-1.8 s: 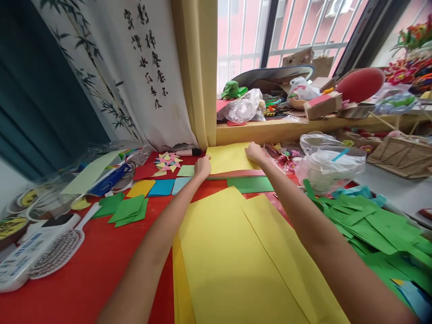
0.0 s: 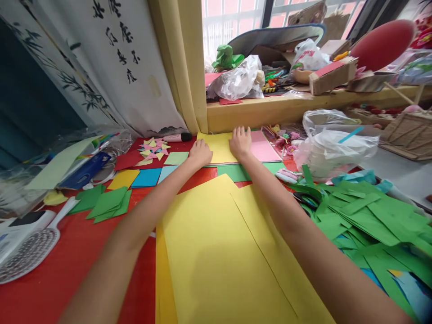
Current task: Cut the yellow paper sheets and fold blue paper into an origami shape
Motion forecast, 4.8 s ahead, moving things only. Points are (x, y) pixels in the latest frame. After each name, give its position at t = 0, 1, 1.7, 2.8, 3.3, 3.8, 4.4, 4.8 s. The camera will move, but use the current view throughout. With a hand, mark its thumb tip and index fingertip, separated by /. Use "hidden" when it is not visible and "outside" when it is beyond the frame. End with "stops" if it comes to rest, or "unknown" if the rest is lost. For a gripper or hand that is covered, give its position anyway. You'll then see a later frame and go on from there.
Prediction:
creased yellow paper sheet: (219, 148) (212, 161) stops
stack of large yellow sheets: (229, 257) (242, 281) (240, 294) (243, 288) (243, 290) (242, 286) (195, 241) (195, 221)
left hand: (214, 153)/(210, 147) (185, 220)/(183, 206) (188, 218)/(180, 213) (186, 218)/(183, 215) (186, 233)/(189, 216) (183, 246)/(186, 216) (132, 246)/(134, 213) (130, 234)/(124, 203)
right hand: (230, 140)/(235, 129) (238, 225)/(244, 194) (177, 263)/(194, 216) (227, 248)/(226, 211) (202, 264)/(199, 225) (197, 250)/(195, 222) (258, 218)/(263, 200) (260, 230)/(250, 220)

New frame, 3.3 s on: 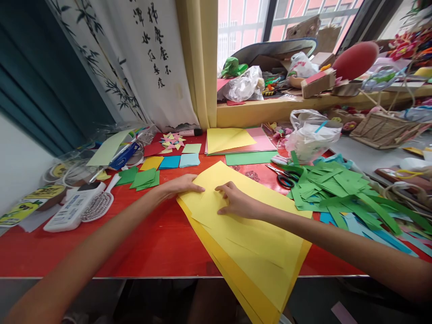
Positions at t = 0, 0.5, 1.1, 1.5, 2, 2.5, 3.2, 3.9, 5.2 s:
stack of large yellow sheets: (246, 230) (245, 227) (212, 200) (213, 184) (224, 157) (222, 156) (218, 157) (204, 149) (237, 136)
left hand: (208, 191)/(207, 185) (207, 198)/(205, 185) (175, 195)/(169, 180) (173, 188)/(164, 172) (186, 179)/(179, 165) (181, 177)/(177, 167) (181, 177)/(178, 171) (168, 174)/(168, 168) (214, 135)/(213, 137)
right hand: (218, 213)/(214, 191) (215, 203)/(212, 188) (257, 181)/(261, 174) (258, 184)/(252, 183) (259, 173)/(259, 162) (260, 175)/(263, 161) (258, 176)/(254, 173) (259, 179)/(257, 177) unknown

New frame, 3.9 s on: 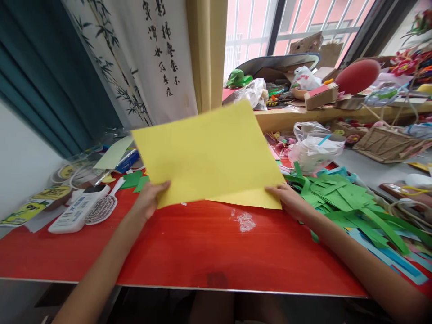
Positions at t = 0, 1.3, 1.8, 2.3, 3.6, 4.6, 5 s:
stack of large yellow sheets: (209, 157) (241, 144) (243, 148) stops
left hand: (173, 181)/(172, 174) (218, 143)/(217, 144) (219, 144)/(217, 146) (214, 149)/(210, 150) (191, 171)/(191, 162) (197, 163)/(198, 154) (198, 165)/(195, 150)

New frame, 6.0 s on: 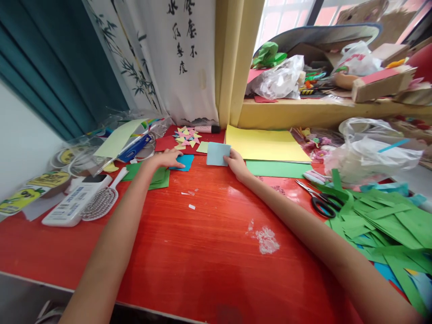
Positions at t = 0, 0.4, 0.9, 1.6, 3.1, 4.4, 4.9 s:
light blue paper squares: (218, 154) (218, 155) (217, 156) (222, 151) (226, 152) (211, 167) (211, 166)
bright blue paper squares: (183, 163) (184, 164) (184, 164) (201, 152) (213, 156) (191, 167) (191, 167)
left hand: (184, 165)/(184, 157) (185, 170)/(183, 155) (186, 170)/(184, 154) (197, 155)/(202, 147) (210, 156)/(207, 149) (155, 172)/(162, 165) unknown

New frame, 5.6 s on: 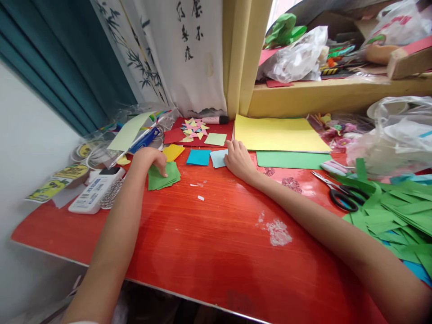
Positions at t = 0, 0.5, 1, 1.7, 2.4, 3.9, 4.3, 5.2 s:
green paper squares: (164, 176) (201, 136) (203, 164) (202, 163) (203, 164) (200, 180) stops
dark green paper squares: (145, 163) (145, 163) (145, 163) (145, 163) (145, 163) (151, 157) (190, 147) (205, 166)
left hand: (171, 169)/(167, 160) (201, 140)/(204, 130) (202, 169)/(198, 153) (198, 170)/(202, 154) (202, 172)/(199, 154) (144, 161)/(146, 159) (182, 159)/(187, 150) (199, 168)/(201, 152)
right hand: (230, 154)/(225, 143) (212, 155)/(211, 145) (211, 164)/(214, 149) (211, 164)/(214, 141) (214, 162)/(211, 146) (210, 173)/(205, 161) (206, 166)/(202, 162) (212, 167)/(211, 160)

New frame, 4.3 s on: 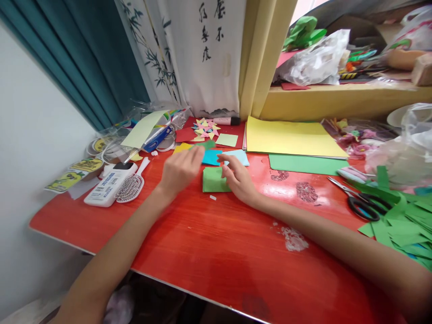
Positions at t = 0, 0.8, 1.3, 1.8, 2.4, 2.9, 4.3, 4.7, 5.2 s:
green paper squares: (215, 180) (215, 180) (219, 179) (218, 170) (210, 166) (210, 164) (209, 180) stops
dark green paper squares: (207, 146) (219, 165) (255, 172) (254, 171) (238, 166) (240, 168) (241, 182) stops
golden yellow paper squares: (182, 148) (182, 148) (182, 148) (182, 148) (182, 148) (182, 148) (186, 151) (173, 157) (156, 165)
left hand: (197, 157)/(201, 149) (212, 167)/(215, 152) (217, 186)/(209, 172) (213, 173)/(210, 163) (209, 171)/(207, 161) (209, 170)/(206, 161) (194, 157)/(184, 146) (180, 152)/(183, 147) (190, 156)/(191, 151)
right hand: (221, 165)/(216, 161) (225, 167)/(225, 159) (263, 169)/(260, 164) (259, 164)/(260, 161) (241, 165)/(236, 152) (243, 163)/(237, 152) (197, 247)/(191, 245) stops

